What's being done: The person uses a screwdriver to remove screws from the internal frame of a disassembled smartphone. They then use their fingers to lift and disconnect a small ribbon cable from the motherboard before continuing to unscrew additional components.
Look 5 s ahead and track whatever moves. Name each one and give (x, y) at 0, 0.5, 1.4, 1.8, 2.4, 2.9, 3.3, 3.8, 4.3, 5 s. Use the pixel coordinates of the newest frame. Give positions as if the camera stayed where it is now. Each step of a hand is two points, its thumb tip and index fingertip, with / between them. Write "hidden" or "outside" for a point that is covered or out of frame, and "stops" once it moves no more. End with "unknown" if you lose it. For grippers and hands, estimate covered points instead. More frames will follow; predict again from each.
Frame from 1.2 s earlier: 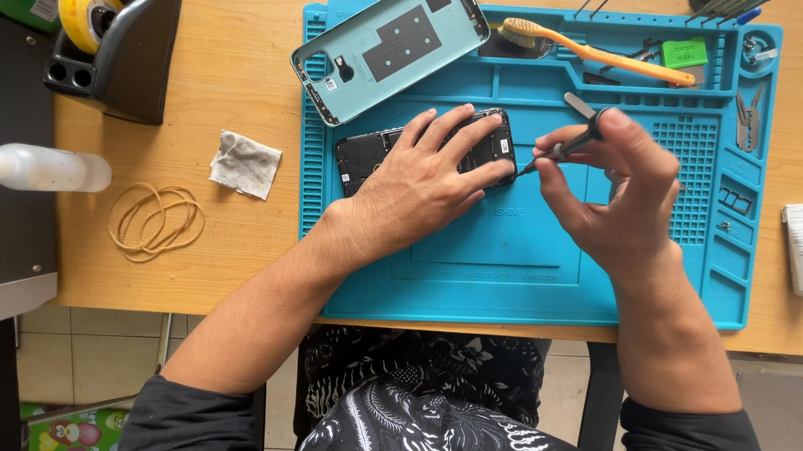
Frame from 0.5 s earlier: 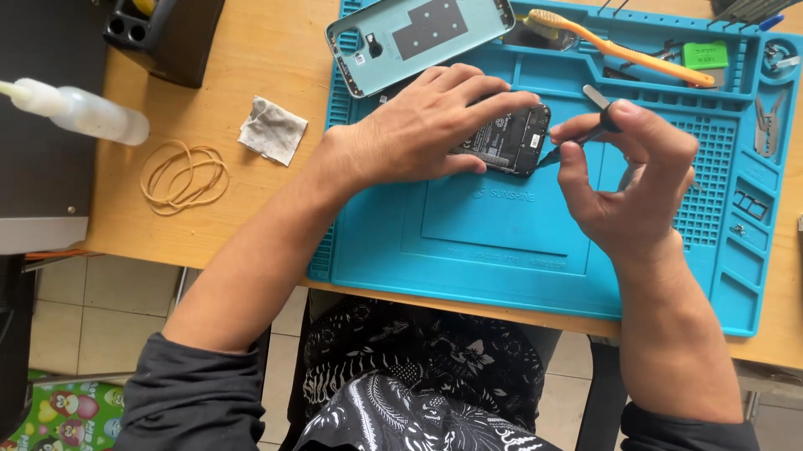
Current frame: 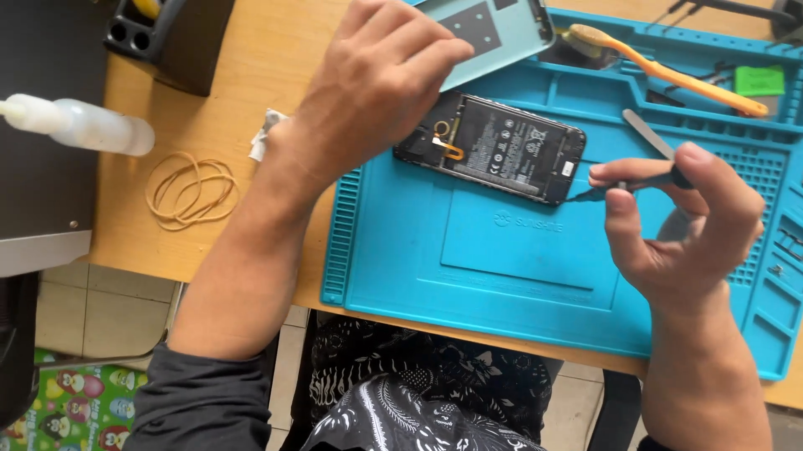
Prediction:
dark precision screwdriver: (632, 185) (628, 189) (634, 178) (641, 172) (639, 172) (637, 172) stops
left hand: (457, 56)/(465, 56) (461, 105)/(478, 96) (437, 93)/outside (431, 40)/outside (445, 42)/(448, 29) (486, 94)/(480, 78) (504, 117)/(495, 108) (502, 124)/(492, 116) (498, 120)/(490, 114) (497, 118)/(488, 114)
right hand: (624, 183)/(679, 160) (618, 186)/(682, 159) (614, 185)/(681, 141) (613, 175)/(696, 131) (627, 183)/(691, 136) (618, 179)/(690, 138) (610, 182)/(688, 141) (590, 202)/(685, 139) (613, 184)/(680, 138) (602, 183)/(684, 147)

